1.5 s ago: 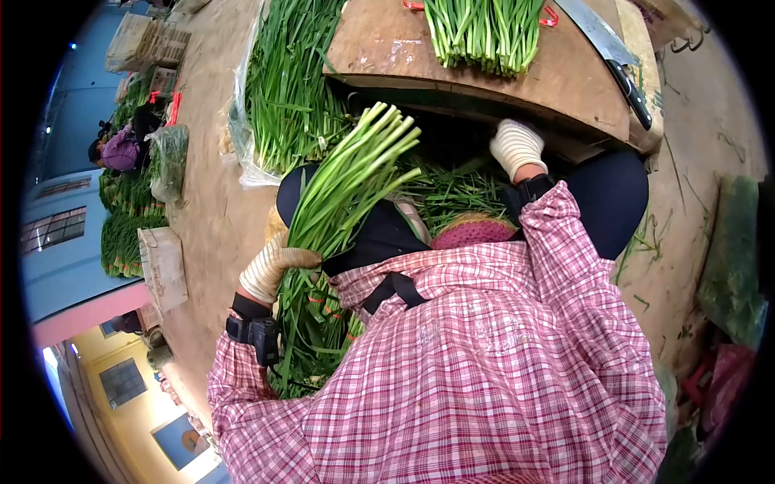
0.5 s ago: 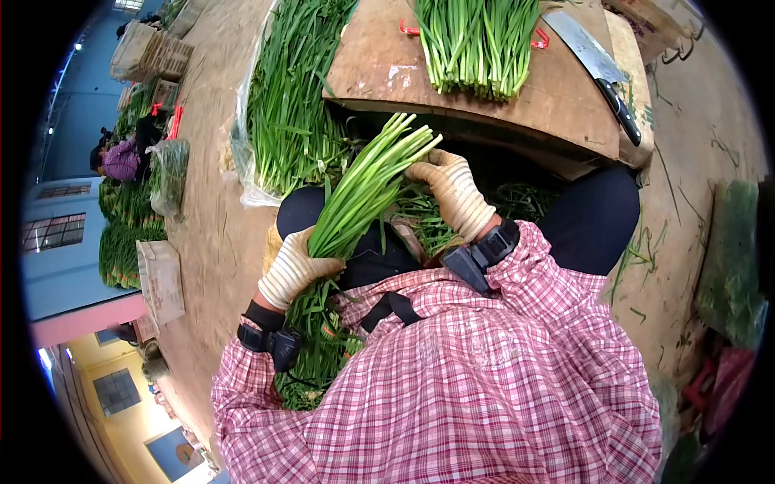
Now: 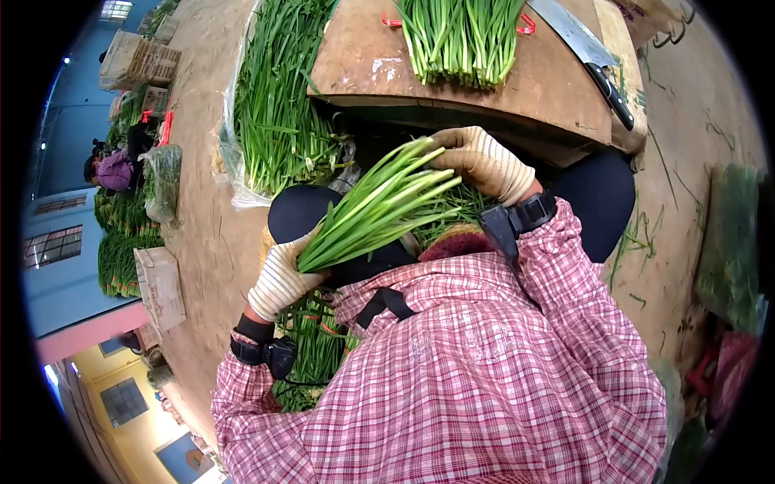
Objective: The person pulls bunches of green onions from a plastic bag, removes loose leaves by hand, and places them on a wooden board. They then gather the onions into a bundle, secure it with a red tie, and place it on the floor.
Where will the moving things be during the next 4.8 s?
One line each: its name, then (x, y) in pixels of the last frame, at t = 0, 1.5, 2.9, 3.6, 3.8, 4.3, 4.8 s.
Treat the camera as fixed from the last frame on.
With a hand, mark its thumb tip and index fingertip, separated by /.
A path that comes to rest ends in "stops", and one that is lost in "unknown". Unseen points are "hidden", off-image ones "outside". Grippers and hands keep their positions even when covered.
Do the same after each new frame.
bunch of green onions: (354, 225) (295, 226) (302, 235) (295, 48) (361, 61) (354, 160) hidden
left hand: (329, 270)/(328, 227) (286, 272)/(305, 244) (299, 267)/(317, 236) (324, 136)/(341, 87) (309, 58)/(324, 15) (285, 143)/(286, 129) unknown
right hand: (430, 158)/(416, 148) (408, 157)/(403, 161) (468, 141)/(471, 137) unknown

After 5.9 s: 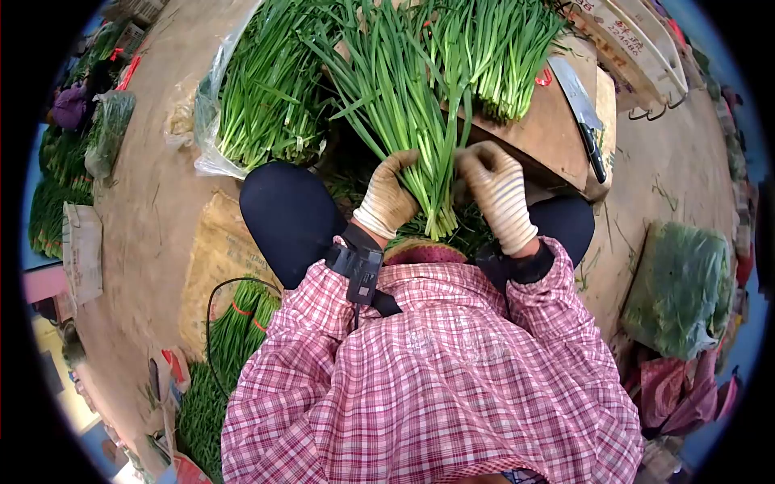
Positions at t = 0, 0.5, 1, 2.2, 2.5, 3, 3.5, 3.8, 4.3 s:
bunch of green onions: (402, 115) (402, 105) (383, 107) (378, 103) (391, 106) (388, 107) (390, 103) (383, 105) (368, 95)
left hand: (407, 151)/(429, 145) (431, 156)/(431, 135) (397, 153)/(416, 142) (394, 137)/(414, 124) (388, 141)/(414, 130) (389, 143)/(431, 127) (396, 148)/(425, 132) (412, 156)/(414, 135) (392, 145)/(405, 127)
right hand: (450, 159)/(459, 161) (451, 170)/(450, 167) (460, 149)/(463, 152) (484, 159)/(491, 146) (444, 164)/(445, 143) (441, 186)/(437, 175) (491, 213)/(494, 209) (438, 136)/(438, 140) (469, 175)/(467, 159)

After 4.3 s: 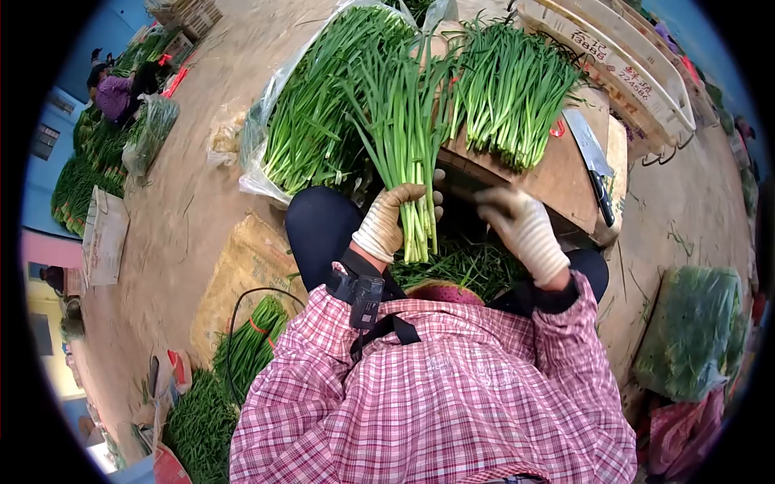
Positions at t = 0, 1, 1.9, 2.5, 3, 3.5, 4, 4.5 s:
bunch of green onions: (402, 139) (420, 90) (386, 60) (381, 97) (361, 82) (360, 82) (353, 106) (414, 86)
left hand: (419, 184)/(432, 170) (441, 177)/(439, 146) (427, 90)/(434, 86) (420, 115)/(429, 113) (392, 94)/(402, 94) (411, 89)/(418, 91) (430, 141)/(413, 105) (377, 33)/(355, 31)
right hand: (485, 214)/(483, 200) (446, 97)/(423, 80) (453, 38)/(447, 31) (445, 158)/(449, 169) (466, 162)/(457, 167) (436, 155)/(414, 176) (438, 152)/(441, 114) (432, 157)/(420, 157)

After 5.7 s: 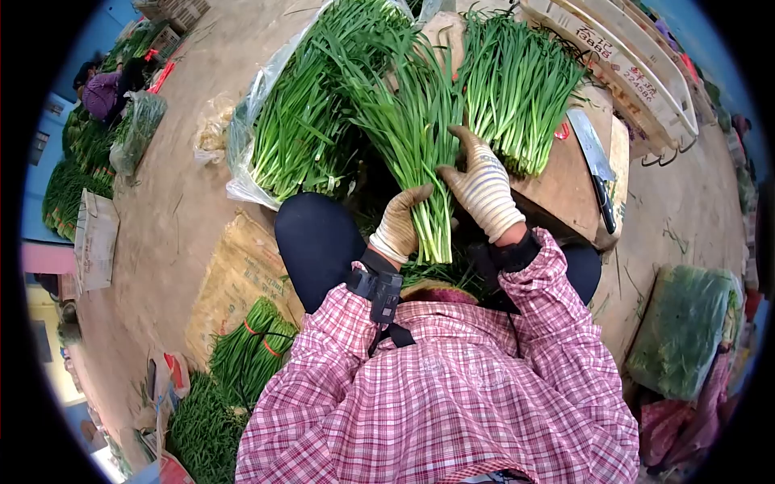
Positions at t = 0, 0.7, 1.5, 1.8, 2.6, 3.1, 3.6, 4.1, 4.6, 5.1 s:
bunch of green onions: (414, 139) (416, 142) (404, 144) (416, 157) (406, 111) (426, 126) (426, 157) (443, 156) (439, 158) (444, 150)
left hand: (419, 185)/(435, 180) (428, 193)/(449, 172) (443, 217)/(433, 194) (442, 224)/(433, 200) (423, 185)/(408, 152) (430, 198)/(406, 153) (430, 193)/(419, 155) (440, 191)/(461, 188) (457, 201)/(467, 193) (442, 188)/(470, 190)
right hand: (444, 163)/(455, 126) (491, 87)/(484, 88) (396, 135)/(415, 122) (425, 87)/(422, 92) (446, 142)/(445, 132) (417, 131)/(438, 129) (457, 103)/(450, 106) (498, 129)/(507, 138) (516, 214)/(513, 201) (455, 251)/(460, 233)

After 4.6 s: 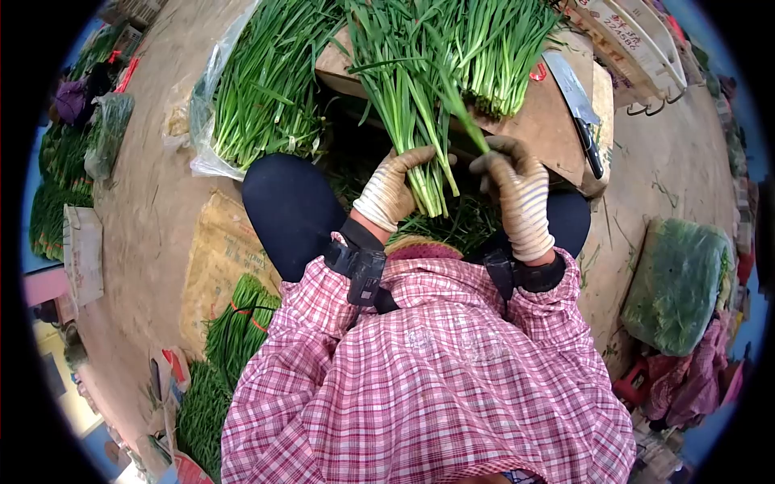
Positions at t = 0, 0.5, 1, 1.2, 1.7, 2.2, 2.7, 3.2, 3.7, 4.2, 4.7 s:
bunch of green onions: (402, 103) (406, 94) (406, 99) (392, 92) (368, 78) (351, 89) (266, 99) (312, 122) (318, 119) (305, 135) (296, 73)
left hand: (426, 147)/(436, 139) (406, 133)/(439, 134) (417, 145)/(430, 140) (418, 138)/(426, 135) (397, 135)/(388, 111) (358, 151)/(358, 136) (278, 162)/(278, 138) (327, 179)/(326, 154) (317, 183)/(322, 166) (300, 210)/(304, 182) (319, 151)/(313, 119)
right hand: (491, 154)/(487, 142) (426, 199)/(429, 179) (447, 133)/(448, 131) (480, 169)/(474, 166) (418, 105)/(407, 108) (422, 101)/(445, 81) (480, 157)/(474, 140) (332, 53)/(327, 60) (362, 153)/(378, 140) (384, 58)/(391, 62) (320, 128)/(307, 105)

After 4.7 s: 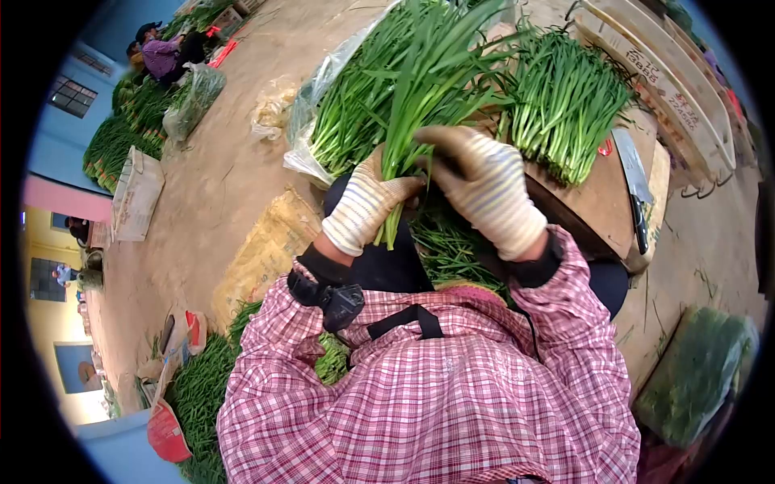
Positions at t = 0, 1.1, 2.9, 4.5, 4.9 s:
bunch of green onions: (414, 109) outside (419, 78) (466, 128) (409, 115)
left hand: (420, 177)/(419, 150) (353, 21)/(351, 14) (466, 87)/(467, 86) (485, 206)/(483, 174) (455, 154)/(457, 135)
right hand: (429, 159)/(423, 139) (494, 222)/(496, 211) (525, 179)/(504, 169) (501, 58)/(485, 41) (580, 124)/(578, 88)

